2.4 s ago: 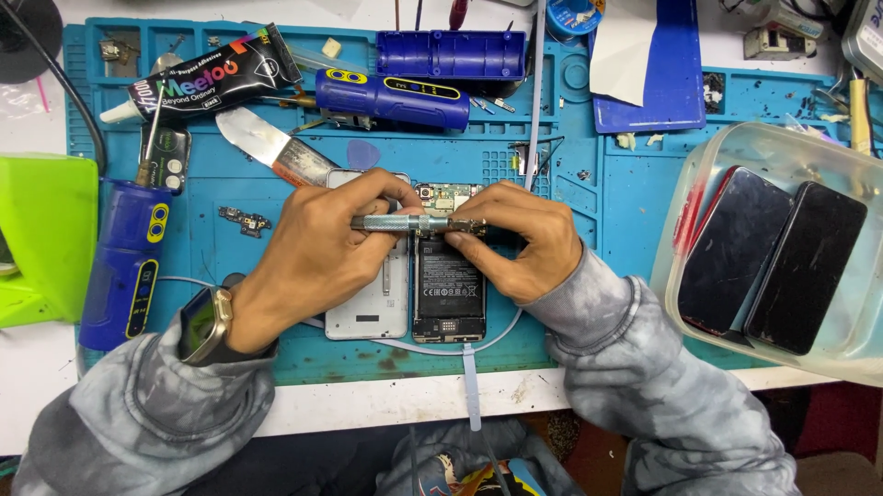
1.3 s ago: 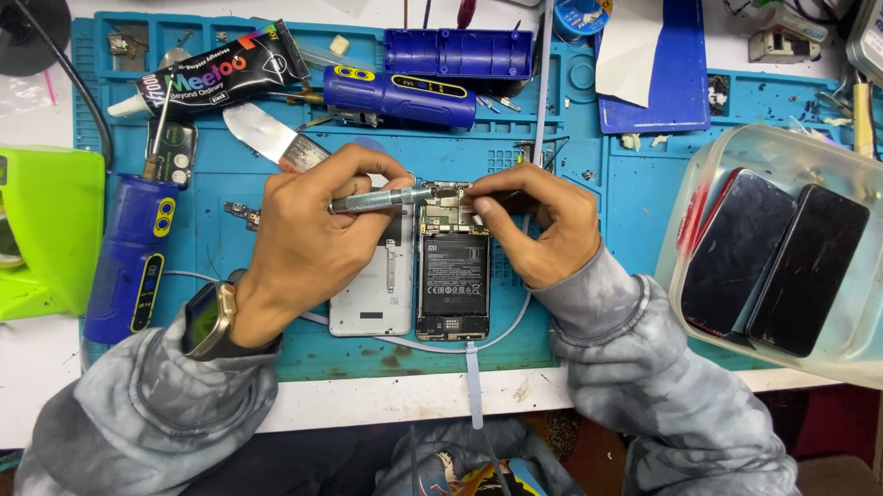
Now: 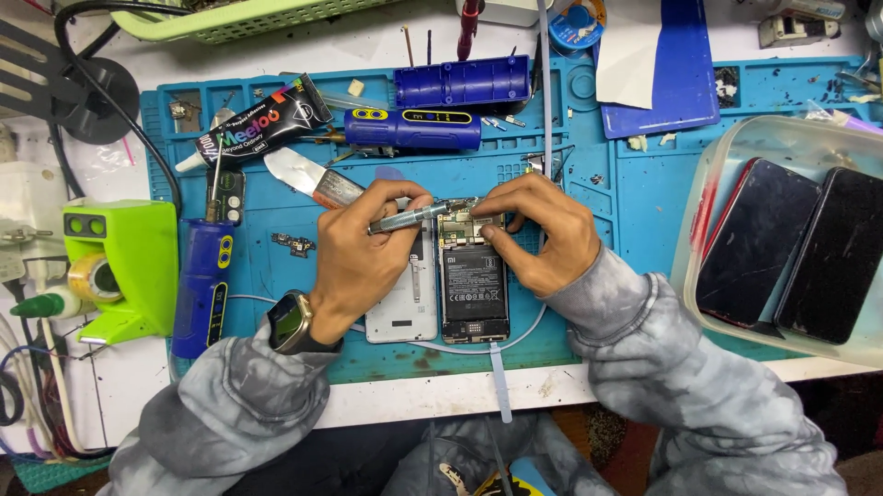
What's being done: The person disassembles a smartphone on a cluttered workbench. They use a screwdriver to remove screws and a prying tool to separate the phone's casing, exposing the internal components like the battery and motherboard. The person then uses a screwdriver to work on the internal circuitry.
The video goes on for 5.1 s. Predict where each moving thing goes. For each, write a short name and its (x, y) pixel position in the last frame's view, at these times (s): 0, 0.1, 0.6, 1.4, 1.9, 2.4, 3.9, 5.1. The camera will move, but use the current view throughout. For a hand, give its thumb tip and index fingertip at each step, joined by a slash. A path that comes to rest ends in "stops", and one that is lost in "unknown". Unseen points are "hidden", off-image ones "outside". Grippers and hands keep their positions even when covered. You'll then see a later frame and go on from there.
silver knurled precision hand tool: (418, 215) (417, 216) (432, 231) (377, 249) (429, 196) (435, 172) (446, 187) (465, 212)
left hand: (423, 198)/(430, 201) (422, 199)/(429, 201) (427, 216)/(438, 221) (400, 246)/(411, 241) (430, 213)/(422, 227) (429, 173)/(429, 176) (433, 175)/(436, 182) (457, 204)/(457, 200)
right hand: (483, 222)/(474, 213) (479, 227)/(472, 216) (474, 239)/(467, 212) (482, 223)/(470, 219) (487, 225)/(476, 214) (498, 214)/(488, 212) (494, 216)/(484, 214) (509, 218)/(492, 206)

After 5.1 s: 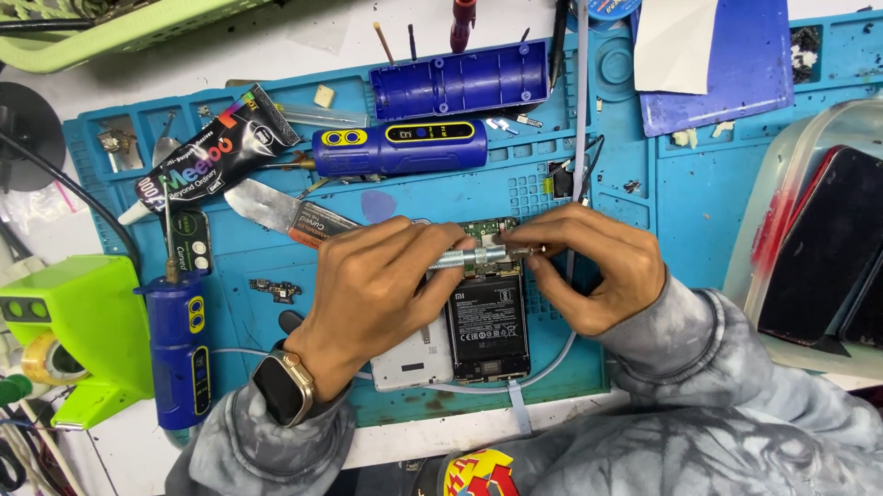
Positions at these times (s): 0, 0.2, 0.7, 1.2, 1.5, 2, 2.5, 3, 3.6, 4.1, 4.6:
silver knurled precision hand tool: (476, 258) (486, 269) (495, 279) (470, 266) (470, 267) (444, 251) (463, 270) (436, 227) (462, 272) (493, 312) (481, 291)
small metal connector bracket: hidden hidden hidden hidden hidden hidden hidden (492, 269) (502, 273) (512, 277) (507, 267)
left hand: (464, 247)/(465, 243) (467, 262)/(474, 247) (461, 278)/(479, 262) (452, 275)/(457, 250) (467, 277)/(464, 256) (454, 258)/(454, 240) (454, 272)/(469, 256) (439, 244)/(425, 249) (439, 263)/(468, 251) (479, 282)/(497, 277) (469, 271)/(484, 261)
right hand: (529, 251)/(508, 241) (535, 251)/(509, 237) (526, 254)/(510, 234) (510, 271)/(505, 255) (505, 282)/(505, 261) (509, 277)/(507, 261) (508, 273)/(505, 259) (501, 275)/(500, 259) (523, 295)/(493, 279) (533, 273)/(515, 267) (525, 270)/(509, 258)

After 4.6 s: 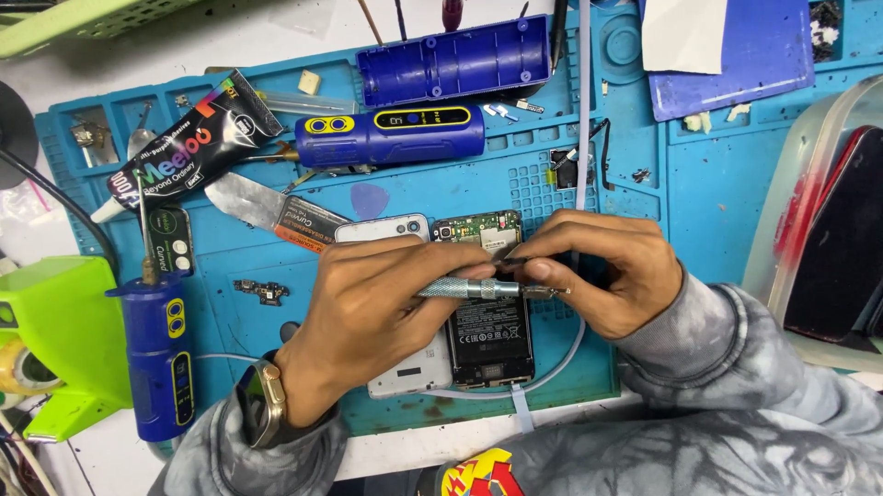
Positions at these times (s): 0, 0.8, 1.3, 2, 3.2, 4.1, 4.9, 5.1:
silver knurled precision hand tool: (481, 289) (495, 308) (498, 304) (475, 278) (463, 275) (461, 286) (452, 273) (452, 271)
small metal connector bracket: (509, 263) (513, 256) (513, 257) hidden hidden (473, 276) hidden hidden
left hand: (468, 269)/(484, 257) (467, 259)/(485, 249) (477, 260)/(488, 253) (439, 290)/(456, 262) (431, 284)/(450, 256) (430, 292)/(456, 262) (421, 284)/(436, 259) (423, 282)/(433, 257)
right hand: (529, 266)/(512, 254) (541, 243)/(524, 237) (531, 256)/(527, 253) (515, 267)/(503, 258) (507, 275)/(500, 265) (507, 291)/(496, 285) (506, 281)/(483, 258) (507, 278)/(484, 256)

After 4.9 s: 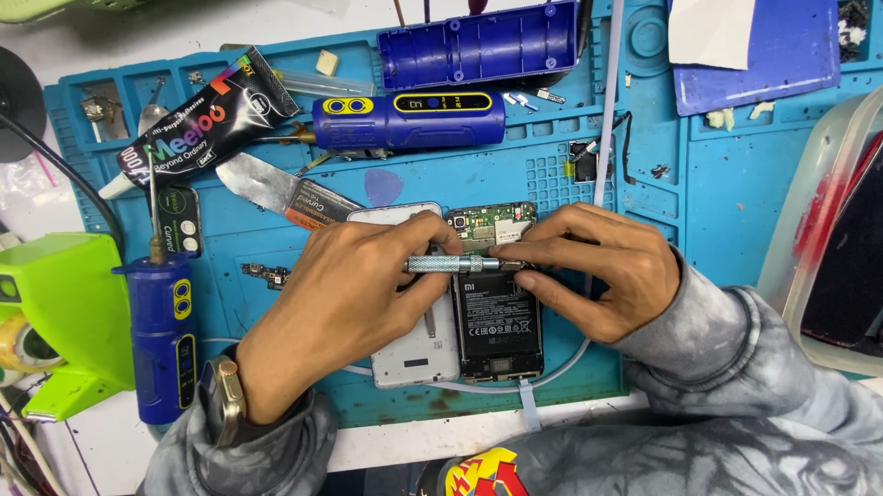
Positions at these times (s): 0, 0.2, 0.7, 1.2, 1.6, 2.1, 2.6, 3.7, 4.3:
silver knurled precision hand tool: (466, 265) (466, 262) (465, 259) (450, 242) (450, 247) (457, 262) (460, 261) stops
left hand: (434, 274)/(450, 250) (437, 272)/(448, 247) (437, 267)/(446, 244) (454, 257)/(437, 260) (435, 261)/(434, 259) (441, 276)/(461, 253) (448, 279)/(453, 250) (449, 291)/(448, 248) (450, 283)/(443, 247)
right hand: (522, 273)/(499, 250) (523, 271)/(501, 248) (523, 270)/(501, 244) (526, 273)/(506, 249) (516, 277)/(491, 260) (516, 277)/(506, 258) (514, 286)/(488, 263) (512, 288)/(480, 267) (512, 282)/(480, 282)

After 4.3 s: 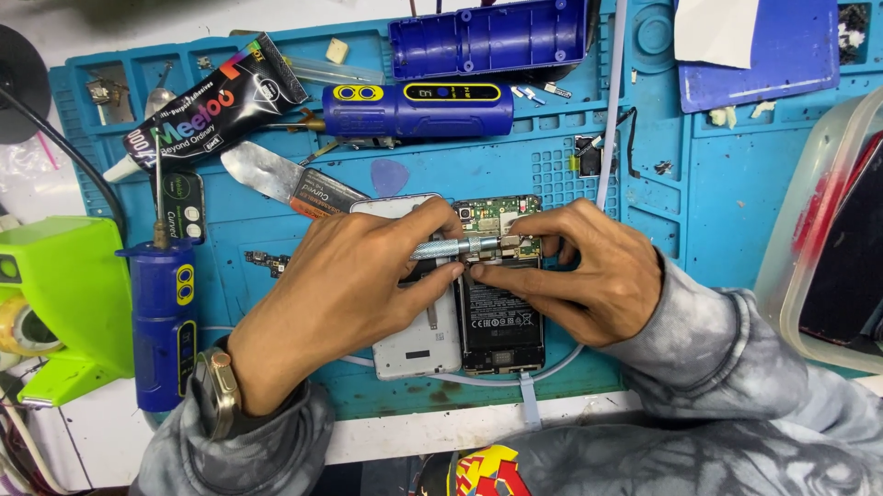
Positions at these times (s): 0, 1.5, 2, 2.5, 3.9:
left hand: (455, 274)/(449, 237) (448, 263)/(453, 231) (458, 260)/(450, 225) (458, 255)/(444, 223) (451, 255)/(443, 220)

